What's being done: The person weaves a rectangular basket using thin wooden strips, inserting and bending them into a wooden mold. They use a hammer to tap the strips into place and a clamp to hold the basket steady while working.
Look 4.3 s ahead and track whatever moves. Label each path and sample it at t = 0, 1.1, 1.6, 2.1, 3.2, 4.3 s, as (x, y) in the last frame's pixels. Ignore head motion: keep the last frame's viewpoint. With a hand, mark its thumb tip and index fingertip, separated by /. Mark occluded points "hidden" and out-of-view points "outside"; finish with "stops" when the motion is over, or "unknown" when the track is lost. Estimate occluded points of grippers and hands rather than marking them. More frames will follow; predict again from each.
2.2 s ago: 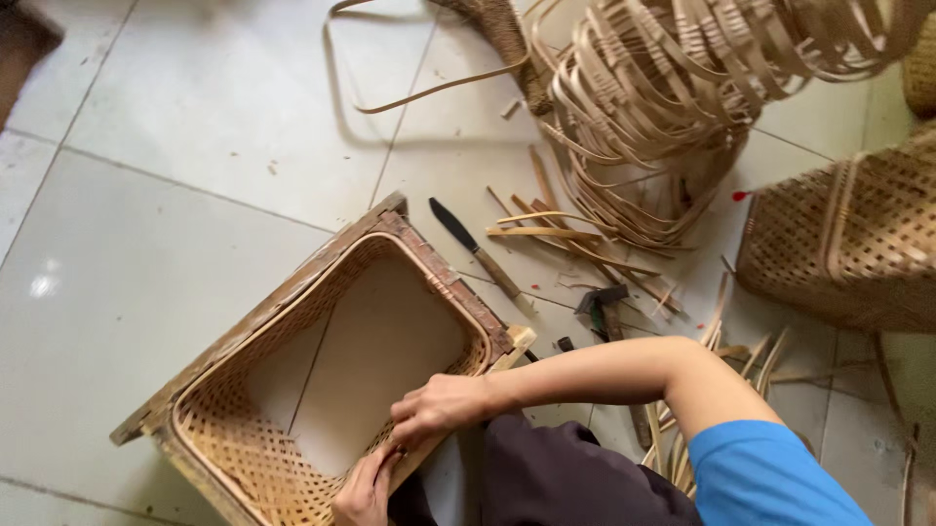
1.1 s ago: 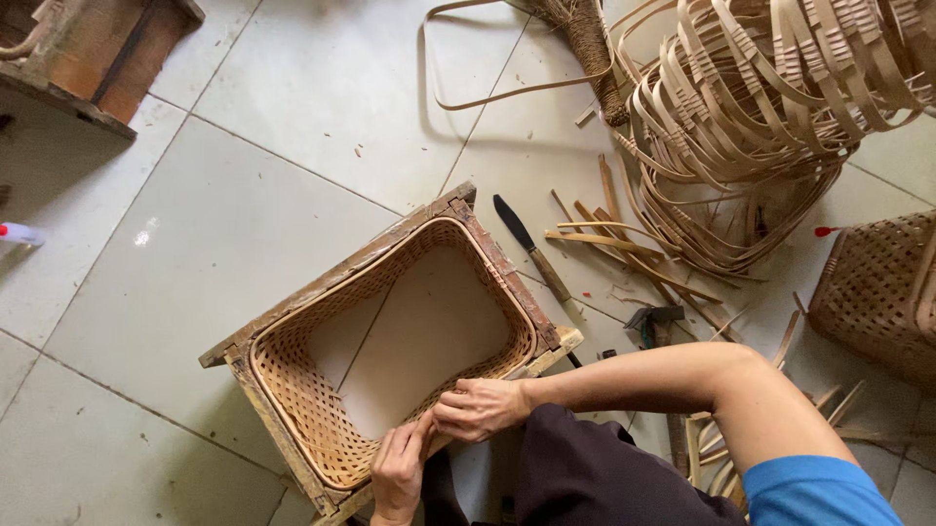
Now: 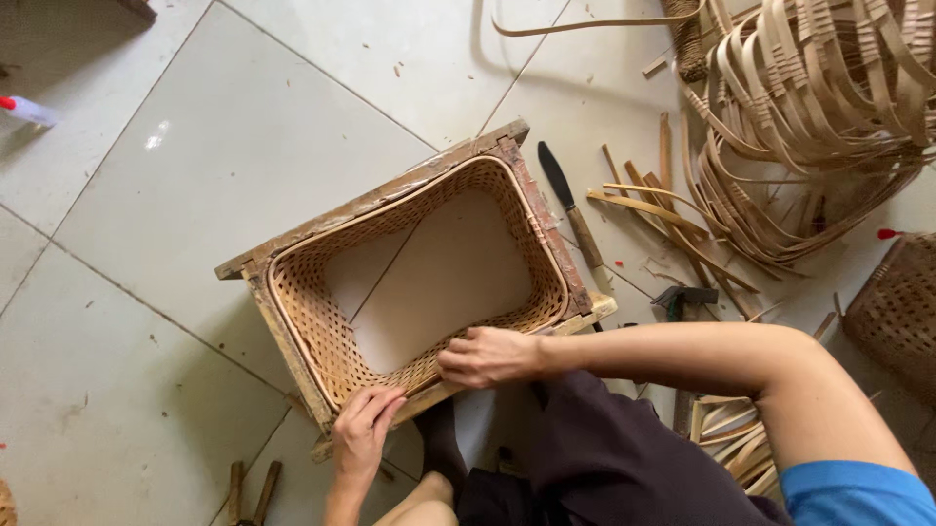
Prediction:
thin bent wooden strip: (600, 23) (600, 23) (600, 23) (573, 11) (405, 265) (408, 264)
left hand: (400, 400)/(397, 386) (427, 394)/(420, 370) unknown
right hand: (464, 374)/(448, 365) (450, 394)/(435, 376) (585, 82)/(576, 65) (605, 58)/(603, 58) (461, 164)/(448, 152) (492, 192)/(473, 167)

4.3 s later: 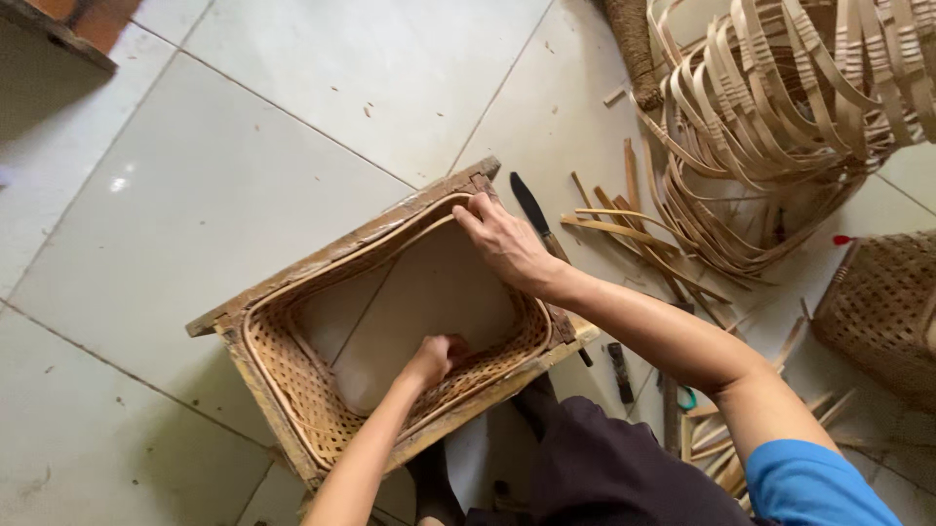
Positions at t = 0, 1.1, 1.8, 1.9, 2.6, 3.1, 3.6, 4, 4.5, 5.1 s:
thin bent wooden strip: (402, 307) (411, 276) (407, 381) (404, 383) (394, 390) (424, 379) (414, 373) hidden hidden hidden
left hand: (459, 358)/(470, 344) (371, 289)/(379, 294) (369, 390)/(367, 395) (367, 398)/(364, 401) (367, 396)/(368, 399) (402, 385)/(421, 381) (356, 252)/(349, 240) (386, 339)/(379, 304) unknown
right hand: (481, 229)/(460, 207) (481, 287)/(461, 257) (451, 365)/(457, 363) (451, 364)/(443, 362) (438, 356)/(433, 350) (455, 365)/(463, 363) (435, 359)/(432, 353) (644, 238)/(623, 229) outside (696, 134)/(676, 130)

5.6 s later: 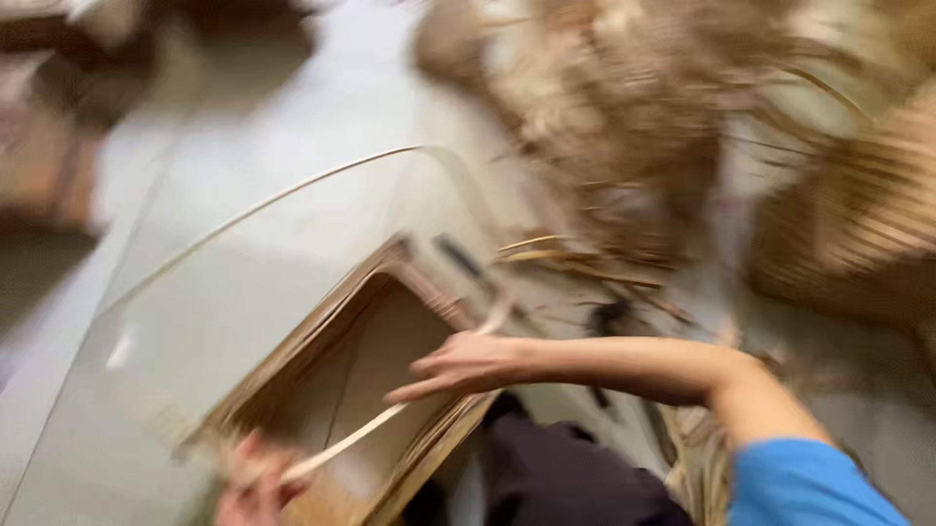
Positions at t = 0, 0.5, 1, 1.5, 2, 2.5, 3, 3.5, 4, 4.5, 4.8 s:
pale wooden strip rim hoop: (329, 300) (378, 361) (378, 362) (358, 355) (371, 370) (364, 374) (358, 378) (354, 382) (359, 383) (361, 379) (365, 372)
left hand: (269, 451)/(248, 425) (358, 507)/(349, 488) (357, 506)/(350, 492) (381, 519)/(347, 505) outside/(351, 511) outside/(353, 521) outside/(353, 525) outside/(350, 525) outside/(352, 525) (389, 524)/(352, 517) (390, 521)/(350, 515)
right hand: (443, 386)/(392, 395) (465, 417)/(421, 436) (463, 425)/(418, 438) (428, 424)/(403, 431) (433, 433)/(413, 441) (417, 269)/(429, 259) (421, 269)/(423, 268) (484, 347)/(457, 322) (507, 374)/(483, 363) (495, 364)/(486, 372) (457, 420)/(447, 407)

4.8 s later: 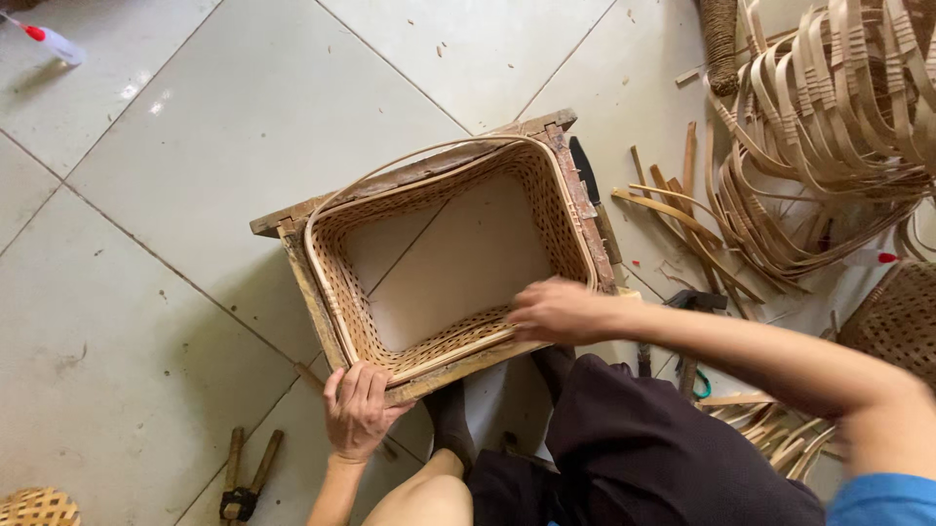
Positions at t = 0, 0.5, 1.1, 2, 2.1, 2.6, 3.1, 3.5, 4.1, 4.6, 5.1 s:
pale wooden strip rim hoop: (449, 253) (451, 245) (454, 243) (471, 228) (474, 227) (476, 216) (455, 220) (453, 221) (457, 231) stops
wooden clamp with black rubber band: (240, 498) (240, 498) (240, 498) (240, 498) (240, 498) (241, 408) (235, 313) (196, 323) (282, 248) (303, 269) (271, 308)
left hand: (417, 395)/(384, 374) (411, 388)/(385, 369) (416, 382)/(390, 366) (444, 361)/(411, 341) (446, 361)/(415, 340) (440, 349)/(414, 332) (430, 355)/(398, 324) (422, 355)/(398, 336) (427, 372)/(396, 346) stops
right hand: (523, 342)/(513, 324) (413, 376)/(410, 368) (416, 368)/(413, 361) (263, 447)/(200, 454) (240, 445)/(186, 454) (242, 390)/(258, 386) (288, 300)/(227, 267) (222, 328)/(192, 275) (246, 125)/(210, 73) (272, 187)/(250, 200) (247, 303)/(260, 313)

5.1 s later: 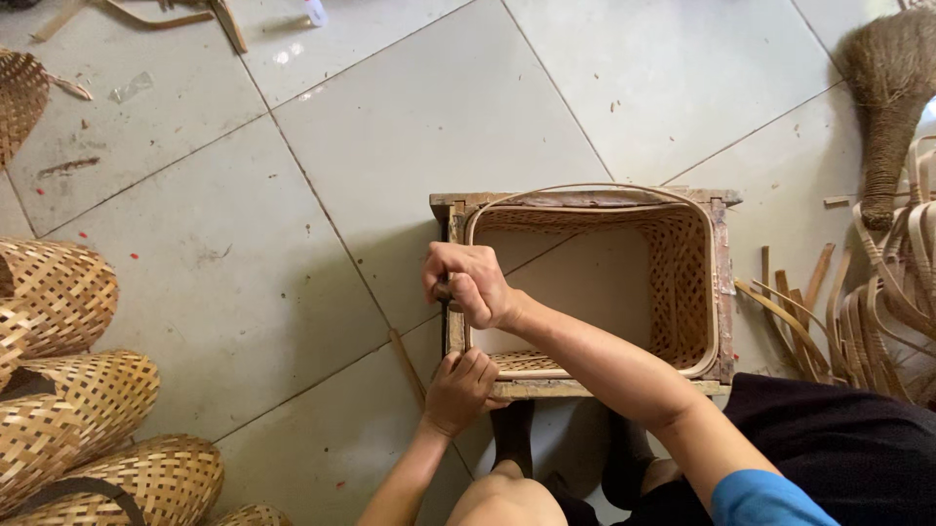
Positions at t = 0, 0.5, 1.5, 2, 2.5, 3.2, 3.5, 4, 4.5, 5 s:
pale wooden strip rim hoop: (589, 282) (581, 288) (566, 305) (568, 300) (568, 300) (557, 309) stops
wooden clamp with black rubber band: (450, 289) (452, 303) (440, 321) stops
left hand: (514, 399)/(490, 366) (503, 411)/(487, 371) (494, 408)/(472, 383) (489, 409)/(470, 388) (487, 412)/(471, 383) (436, 258)/(424, 248) (438, 258)/(419, 251) (450, 259)/(422, 251) stops
right hand: (461, 280)/(441, 290) (479, 305)/(460, 288) (682, 400)/(667, 377) (662, 418)/(681, 393) (590, 203)/(582, 192) (565, 256)/(554, 240) (569, 273)/(562, 261) (577, 282)/(573, 273) (576, 284)/(569, 274) (570, 261)/(562, 250)

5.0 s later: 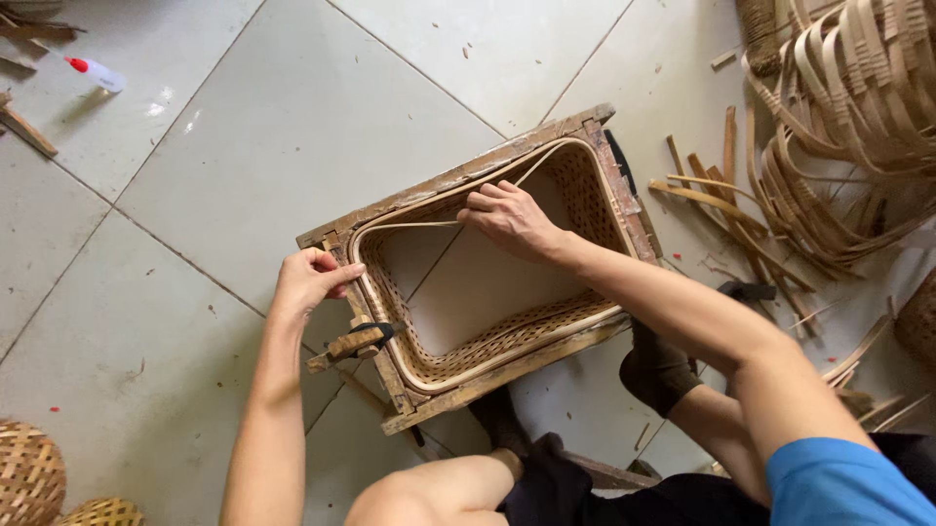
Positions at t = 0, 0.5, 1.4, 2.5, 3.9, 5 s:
left hand: (358, 268)/(338, 271) (443, 230)/(445, 172) (472, 218)/(480, 199) (474, 210)/(475, 214) (510, 202)/(460, 164) (511, 190)/(460, 173)
right hand: (475, 223)/(463, 217) (470, 211)/(458, 191) (596, 197)/(611, 176) (605, 172)/(610, 169) (504, 370)/(510, 353) (490, 360)/(491, 341)

